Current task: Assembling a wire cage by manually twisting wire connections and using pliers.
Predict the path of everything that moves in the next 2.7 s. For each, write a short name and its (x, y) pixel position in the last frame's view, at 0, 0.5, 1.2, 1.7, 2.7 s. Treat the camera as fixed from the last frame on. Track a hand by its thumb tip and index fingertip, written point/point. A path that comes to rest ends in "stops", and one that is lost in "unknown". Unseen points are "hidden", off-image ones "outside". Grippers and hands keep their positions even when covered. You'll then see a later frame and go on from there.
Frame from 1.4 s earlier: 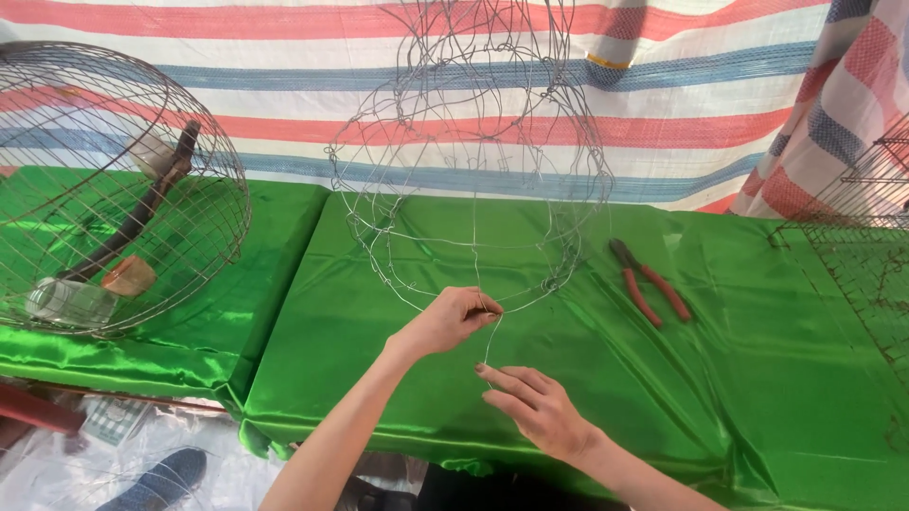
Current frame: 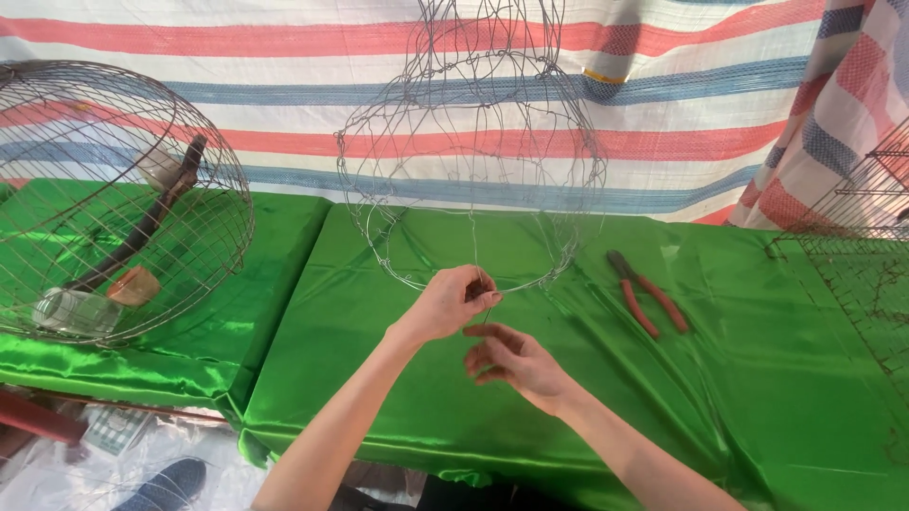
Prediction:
left hand: (496, 298)/(492, 297) (497, 286)/(489, 318) (488, 287)/(477, 322) (485, 322)/(483, 316) (482, 315)/(489, 310)
right hand: (484, 341)/(465, 332) (482, 357)/(464, 358) (480, 319)/(474, 328) (467, 323)/(468, 314) (478, 300)/(471, 304)

